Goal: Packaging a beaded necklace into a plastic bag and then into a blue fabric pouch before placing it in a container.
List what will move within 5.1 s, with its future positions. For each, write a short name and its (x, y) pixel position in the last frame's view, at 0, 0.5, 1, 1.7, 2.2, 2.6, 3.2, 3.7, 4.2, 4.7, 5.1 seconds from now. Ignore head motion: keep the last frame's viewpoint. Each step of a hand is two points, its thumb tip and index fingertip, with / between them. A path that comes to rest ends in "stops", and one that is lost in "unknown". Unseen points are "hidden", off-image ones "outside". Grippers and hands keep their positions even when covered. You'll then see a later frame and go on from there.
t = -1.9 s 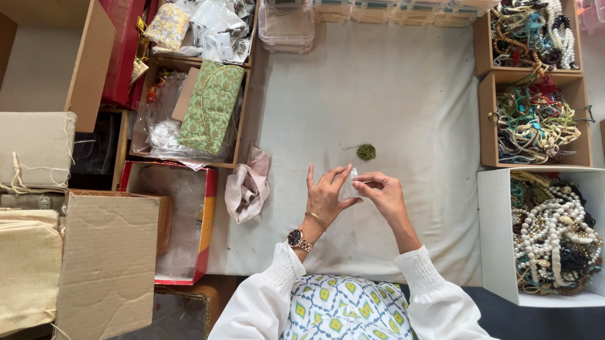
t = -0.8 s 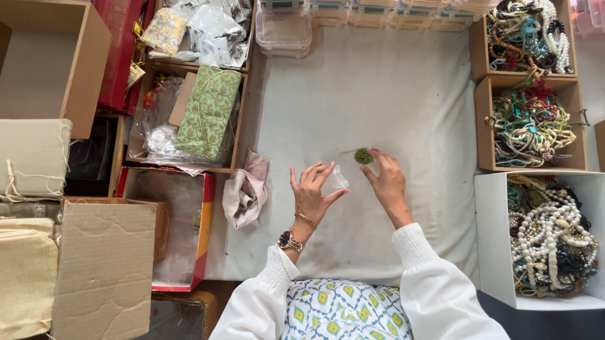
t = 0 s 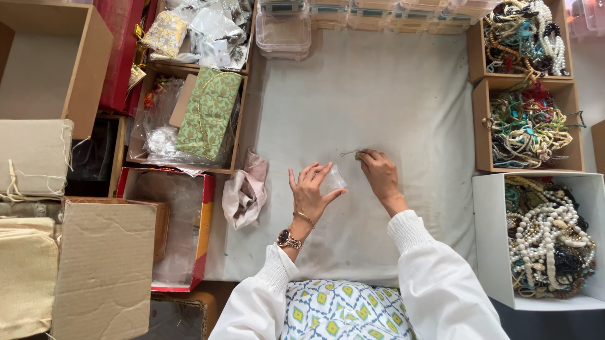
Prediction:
green beaded necklace: (359, 155) (368, 160) (368, 173) (356, 175) (357, 173) (359, 170) (361, 166) (356, 166) (370, 185) (367, 179) (366, 181)
small clear plastic bag: (335, 178) (347, 175) (361, 171) (364, 170) (364, 169) (364, 168) (369, 160) (365, 165) (374, 177) (367, 172) (369, 175)
left hand: (345, 193)/(330, 165) (357, 190)/(343, 161) (370, 187)/(359, 158) (379, 183)/(357, 154) (374, 180)/(356, 152) (376, 180)/(358, 152) (347, 164)/(348, 152) (359, 172)/(356, 158) (367, 178)/(366, 171) (361, 171)/(356, 161) (363, 171)/(363, 171)
right hand: (361, 160)/(360, 154) (374, 157)/(371, 153) (371, 164)/(368, 155) (385, 158)/(386, 153) (365, 173)/(373, 156) (359, 181)/(367, 172) (379, 165)/(372, 163) (375, 175)/(368, 172) (375, 182)/(368, 176) (383, 172)/(390, 154) (380, 179)/(381, 166)

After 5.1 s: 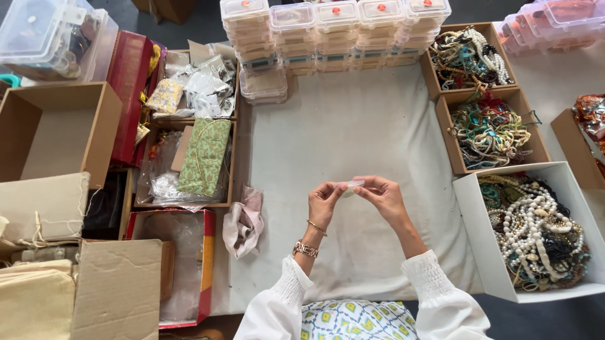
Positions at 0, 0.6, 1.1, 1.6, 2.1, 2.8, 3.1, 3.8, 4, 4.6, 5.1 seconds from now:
green beaded necklace: (347, 193) (353, 200) (352, 199) (349, 196) (324, 184) hidden hidden (299, 168) stops
small clear plastic bag: (349, 188) (355, 192) (353, 195) (349, 191) (325, 182) (309, 159) (308, 159) (301, 168) stops
pale pink cloth: (243, 225) (243, 225) (243, 225) (243, 225) (243, 225) (243, 225) (243, 225) (244, 216) (305, 225) (337, 229) (327, 222)
left hand: (343, 186)/(344, 186) (347, 192)/(344, 179) (333, 186)/(340, 178) (343, 194)/(337, 182) (324, 185)/(320, 183) (321, 176)/(307, 155) (330, 185)/(313, 159) (242, 233)/(239, 227) (303, 227)/(307, 219) (349, 238)/(350, 212) (330, 217)/(330, 216)
right hand: (358, 189)/(357, 177) (363, 192)/(360, 190) (369, 190)/(365, 191) (360, 193)/(360, 180) (369, 203)/(374, 187) (368, 198)/(373, 183) (368, 198)/(374, 183) (367, 201)/(372, 186) (336, 217)/(334, 197) (343, 224)/(338, 220) (452, 197)/(481, 191)

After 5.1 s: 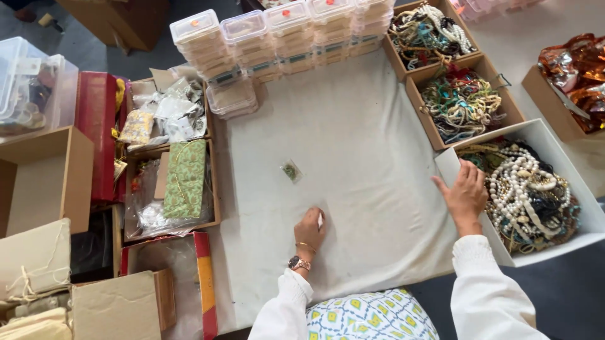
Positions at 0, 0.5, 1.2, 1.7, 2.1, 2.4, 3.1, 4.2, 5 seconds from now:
pale pink cloth: (320, 221) (321, 221) (305, 222) (332, 227) (333, 211) (362, 198) (371, 189) (366, 187) (365, 202)
left hand: (321, 216)/(321, 215) (322, 216)/(322, 215) (312, 216)/(312, 214) (325, 215)/(317, 206) (324, 234)/(306, 222) (259, 257)/(254, 251) outside outside outside
right hand: (436, 174)/(463, 163) (437, 174)/(463, 162) (443, 172)/(450, 164) (357, 221)/(353, 198) (344, 218)/(343, 207) (365, 202)/(367, 192) (361, 171)/(369, 175) (357, 173)/(361, 168) (355, 205)/(357, 190)

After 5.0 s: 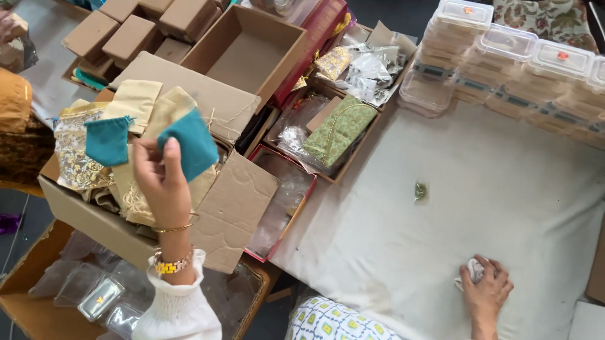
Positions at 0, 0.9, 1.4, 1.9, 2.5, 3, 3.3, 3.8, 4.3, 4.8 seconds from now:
pale pink cloth: (471, 274) (516, 267) stops
teal fabric drawstring pouch: (190, 144) (379, 202) (425, 230) (444, 249) (477, 271) (475, 276) (468, 269) (468, 250) (463, 243) (467, 245)
left hand: (173, 142)/(168, 152) (376, 201)/(364, 181) (409, 216)/(405, 205) (437, 263)/(440, 249) (419, 246)/(422, 247) (472, 305)/(494, 258) (473, 294)/(479, 239) (475, 254)/(466, 239) (462, 245)/(455, 227) (455, 243)/(454, 229)
right hand: (463, 269)/(477, 260) (455, 225)/(463, 218) (446, 239)/(444, 234) (458, 249)/(456, 249) (494, 275)/(494, 274) (471, 270)/(472, 271) (485, 272)/(473, 265) (475, 256)/(470, 252) (466, 250)/(462, 244) (479, 254)/(479, 249)

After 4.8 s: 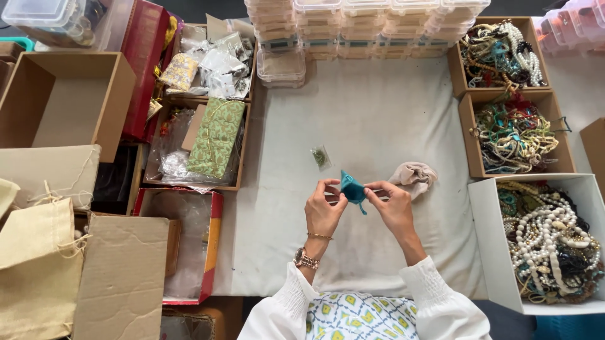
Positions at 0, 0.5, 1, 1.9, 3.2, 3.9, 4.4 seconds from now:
green beaded necklace: (320, 157) (320, 157) (320, 157) (320, 157) (324, 169) (376, 169) (357, 181)
small clear plastic bag: (321, 158) (321, 158) (321, 158) (321, 158) (324, 168) (374, 166) (356, 180)
teal fabric drawstring pouch: (353, 189) (348, 191) (348, 189) (321, 193) (318, 192) (330, 186) (343, 186)
left hand: (343, 194)/(337, 182) (340, 193)/(338, 185) (359, 206)/(340, 173) (339, 198)/(315, 174) (336, 196)/(310, 173) (343, 191)/(322, 172) (354, 194)/(336, 170)
right hand: (366, 190)/(366, 186) (360, 189)/(358, 181) (362, 186)/(359, 179) (324, 168)/(322, 152) (321, 177)/(327, 160) (378, 166)/(372, 157) (361, 178)/(359, 164)

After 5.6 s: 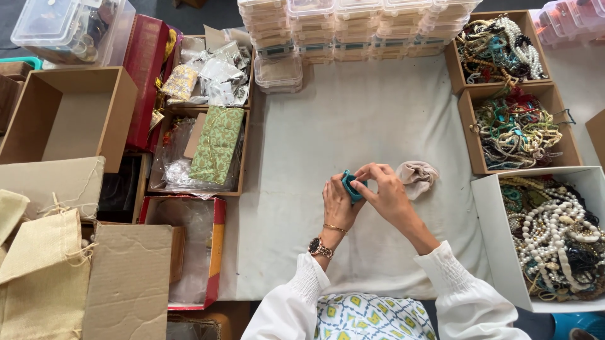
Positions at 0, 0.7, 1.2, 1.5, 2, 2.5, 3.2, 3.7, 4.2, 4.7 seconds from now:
teal fabric drawstring pouch: (353, 186) (354, 180) (351, 190) (353, 188) (352, 189) (362, 188) (358, 187) (364, 187) (365, 189) (359, 185)
left hand: (367, 196)/(345, 175) (368, 199)/(334, 168) (343, 184)/(346, 174) (345, 184)/(348, 173) (342, 183)/(342, 174) (351, 187)/(346, 178) (344, 179)/(343, 177) (355, 182)/(351, 179) (350, 182)/(354, 177) (344, 179)/(345, 176)
right hand: (354, 183)/(359, 175) (363, 179)/(366, 182) (357, 180)/(357, 180) (352, 180)/(359, 176) (359, 177)/(359, 172) (361, 187)/(358, 179) (367, 190)/(366, 184) (376, 185)/(374, 175) (379, 180)/(376, 175) (374, 181)/(373, 174)

